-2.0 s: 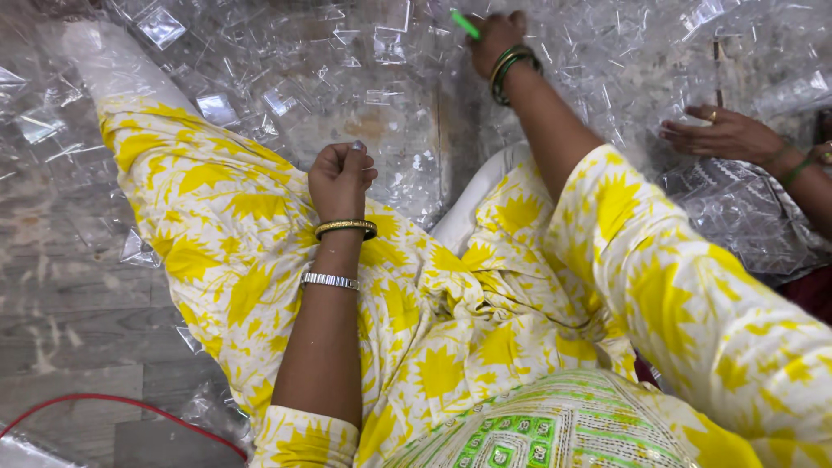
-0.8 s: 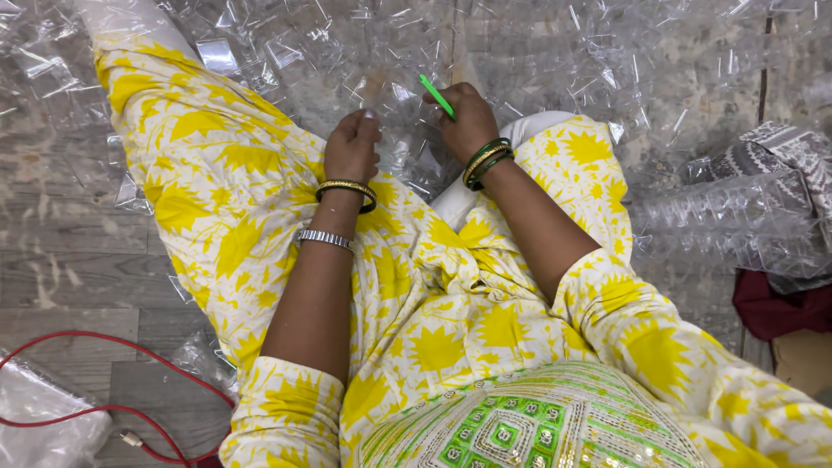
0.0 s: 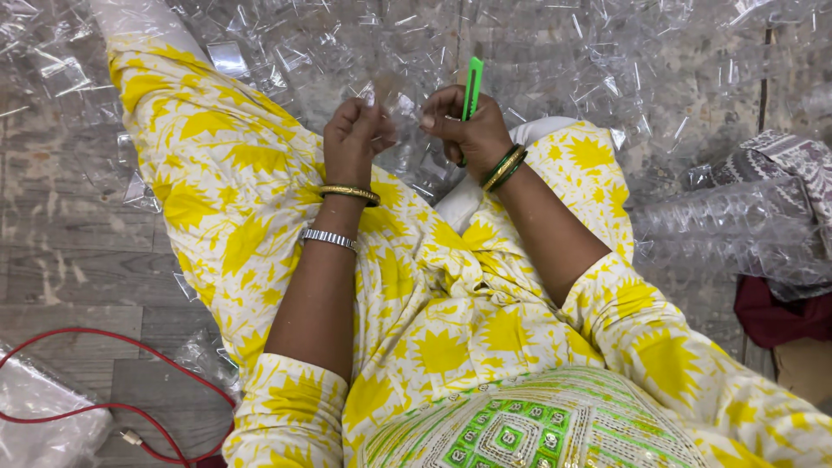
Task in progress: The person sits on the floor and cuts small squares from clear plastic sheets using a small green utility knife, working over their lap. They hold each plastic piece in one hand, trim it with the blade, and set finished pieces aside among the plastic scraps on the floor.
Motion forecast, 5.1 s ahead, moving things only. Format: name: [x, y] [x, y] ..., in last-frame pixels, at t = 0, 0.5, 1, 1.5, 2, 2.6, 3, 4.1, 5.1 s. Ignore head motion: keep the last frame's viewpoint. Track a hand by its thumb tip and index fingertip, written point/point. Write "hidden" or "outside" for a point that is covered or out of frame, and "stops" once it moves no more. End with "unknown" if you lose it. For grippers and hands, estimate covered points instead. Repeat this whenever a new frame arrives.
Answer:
green utility knife: [471, 94] [452, 107] [424, 121] [417, 148] [410, 152] [405, 156] [403, 157] [435, 135] [426, 134]
clear plastic piece: [394, 107] [379, 106] [368, 109] [373, 115] [366, 113] [361, 119] [357, 115] [368, 116] [368, 114]
left hand: [374, 105]/[376, 109] [385, 115]/[353, 78] [380, 115]/[344, 79] [387, 123]/[365, 77] [384, 124]/[361, 81] [367, 115]/[358, 87] [370, 116]/[353, 84] [378, 130]/[354, 85] [385, 118]/[351, 86]
right hand: [424, 121]/[429, 114] [416, 136]/[425, 113] [428, 126]/[426, 124] [388, 169]/[427, 161] [384, 170]/[425, 167] [377, 173]/[417, 169] [375, 171]/[413, 174] [402, 139]/[409, 146] [397, 142]/[394, 125]

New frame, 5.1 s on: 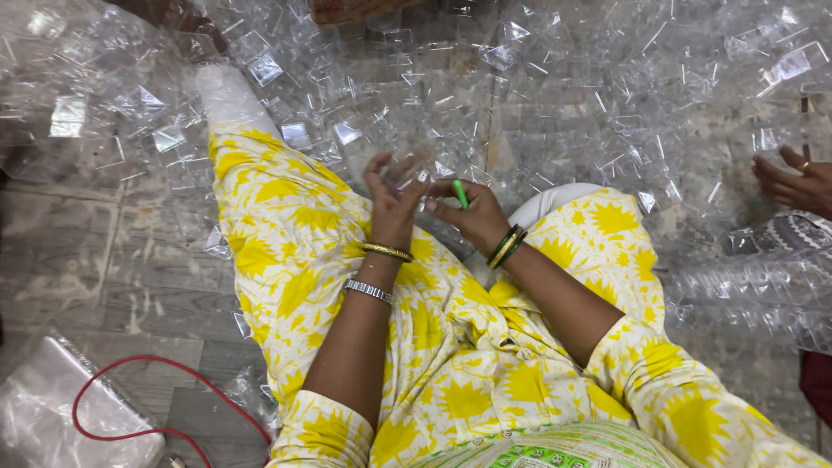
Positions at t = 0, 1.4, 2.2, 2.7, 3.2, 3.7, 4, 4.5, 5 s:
green utility knife: [460, 194] [450, 203] [441, 211] [438, 208] [441, 206] [437, 209] [431, 207] [440, 220] [467, 203]
clear plastic piece: [408, 175] [406, 177] [400, 176] [396, 177] [395, 178] [410, 191] [408, 194] [409, 194] [412, 187]
left hand: [423, 180]/[395, 152] [428, 180]/[404, 147] [426, 179]/[400, 152] [419, 177]/[397, 153] [417, 176]/[396, 154] [395, 163]/[410, 162] [380, 160]/[416, 164] [379, 158]/[425, 168] [393, 162]/[420, 162]
right hand: [433, 200]/[432, 185] [425, 232]/[459, 209] [413, 231]/[452, 222] [411, 230]/[452, 221] [412, 234]/[451, 216] [440, 203]/[449, 207] [434, 209]/[441, 205] [436, 214]/[453, 222] [440, 212]/[453, 210]

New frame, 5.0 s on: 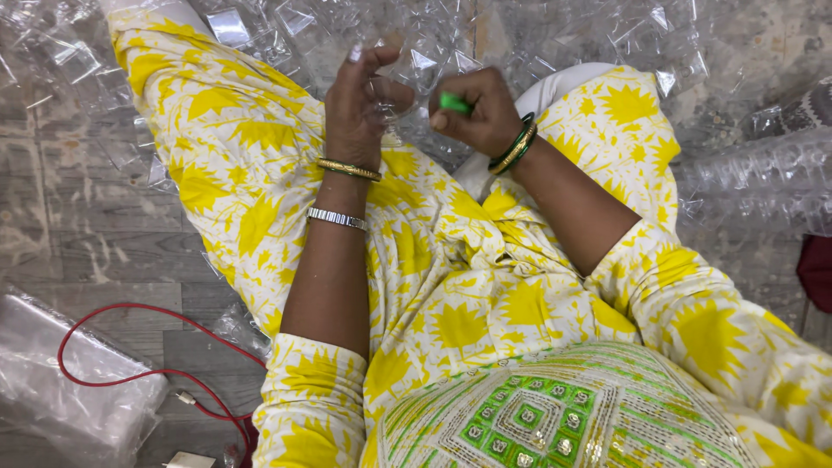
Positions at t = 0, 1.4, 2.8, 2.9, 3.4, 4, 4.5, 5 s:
green utility knife: [454, 103] [560, 145] [672, 187] [723, 203] [706, 241] [700, 206] [471, 104] [464, 79]
clear plastic piece: [387, 88] [463, 160] [614, 134] [667, 164] [697, 199] hidden hidden hidden
clear plastic piece: hidden hidden hidden hidden hidden [417, 101] [379, 106] [414, 78]
left hand: [360, 57]/[394, 55] [435, 177]/[443, 117] [432, 155]/[444, 114] [426, 148]/[449, 111] [412, 138]/[414, 109] [429, 114]/[411, 101] [400, 130]/[376, 93] [431, 124]/[408, 49]
right hand: [422, 116]/[437, 113] [520, 141]/[517, 121] [634, 175]/[647, 169] [685, 190]/[700, 186] [710, 235]/[709, 220] [672, 168]/[689, 159] [438, 84]/[420, 80] [481, 49]/[452, 48]

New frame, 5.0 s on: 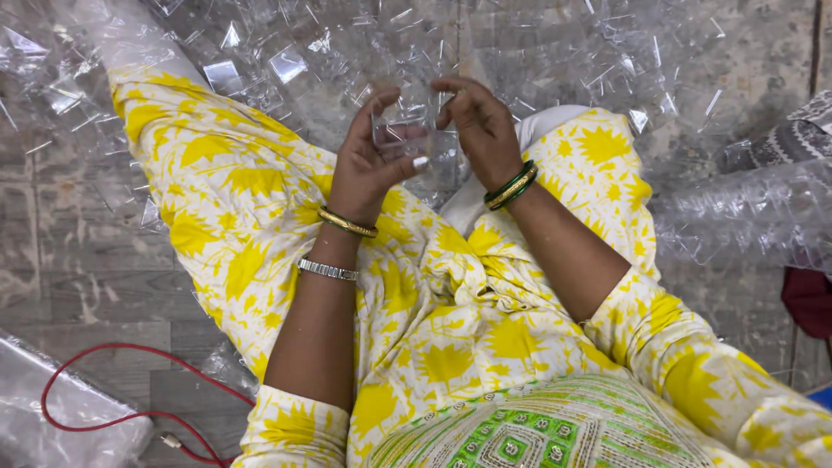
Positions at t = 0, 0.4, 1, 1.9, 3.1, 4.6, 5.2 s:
green utility knife: [449, 120] [443, 103] [442, 105] [440, 108] [443, 114] [500, 145] [401, 184]
clear plastic piece: [400, 120] [406, 135] [397, 116] [401, 128] [396, 128] hidden hidden
left hand: [418, 162]/[395, 93] [398, 148]/[400, 99] [400, 143]/[385, 98] [396, 132]/[400, 104] [393, 140]/[396, 105] [393, 138]/[381, 150] [326, 99]/[327, 108]
right hand: [463, 93]/[436, 92] [452, 98]/[439, 115] [448, 124]/[444, 121] [446, 101]/[444, 128] [451, 107]/[446, 128] [464, 145]/[459, 129] [408, 189]/[409, 181]

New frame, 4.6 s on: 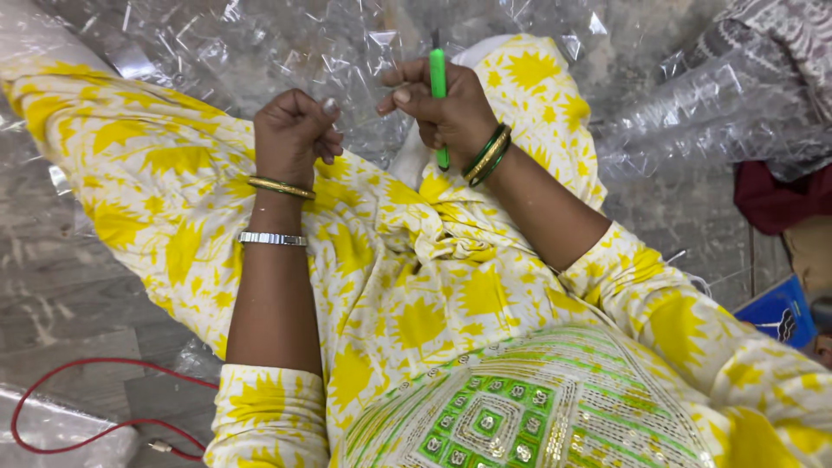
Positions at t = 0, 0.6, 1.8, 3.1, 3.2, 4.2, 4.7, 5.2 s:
green utility knife: [438, 91] [354, 155] [360, 68] [333, 113] [333, 113] [336, 116] [377, 82] [376, 83]
clear plastic piece: hidden [370, 115] [318, 119] [293, 108] [295, 111] [298, 105] [314, 90] [315, 94]
left hand: [332, 104]/[323, 119] [258, 77]/[261, 86] [272, 79]/[303, 95] [247, 95]/[277, 103] [253, 89]/[273, 96] [260, 87]/[284, 96] [265, 78]/[300, 92] [266, 76]/[291, 97]
right hand: [402, 96]/[394, 82] [362, 159]/[362, 150] [357, 54]/[358, 71] [335, 101]/[340, 123] [336, 96]/[345, 112] [342, 93]/[350, 123] [349, 97]/[353, 91] [346, 95]/[345, 97]

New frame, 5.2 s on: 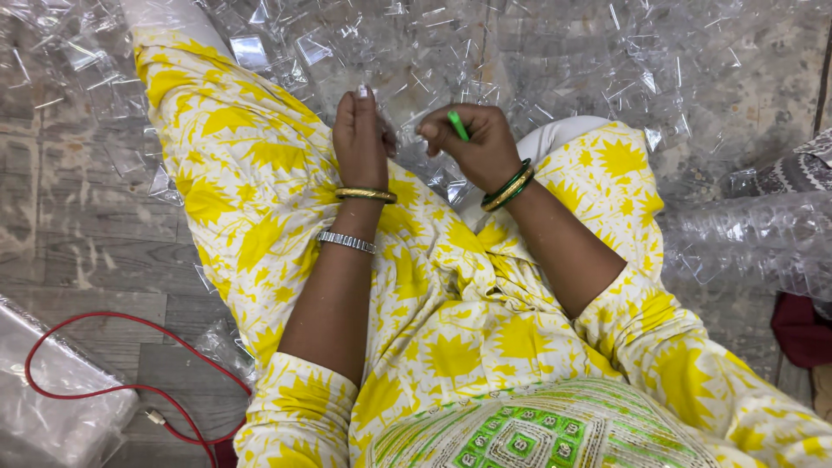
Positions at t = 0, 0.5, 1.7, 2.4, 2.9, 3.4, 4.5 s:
green utility knife: [458, 125] [490, 112] [443, 147] [444, 133] [462, 101] [465, 108] [465, 124]
clear plastic piece: [397, 120] [413, 111] hidden hidden hidden hidden hidden
clear plastic piece: hidden hidden hidden [432, 163] [440, 187] stops
clear plastic piece: hidden hidden hidden hidden [476, 73] [417, 101] [413, 114]
left hand: [356, 92]/[372, 115] [382, 99]/[398, 109] [404, 136]/[366, 102] [430, 186]/[417, 119] [433, 169]/[433, 160] [393, 101]/[410, 112] [391, 103]/[399, 90]
right hand: [427, 128]/[424, 129] [468, 90]/[461, 102] [456, 158]/[454, 146] [442, 140]/[443, 127] [457, 114]/[472, 85] [440, 115]/[441, 107] [432, 129]/[435, 115]

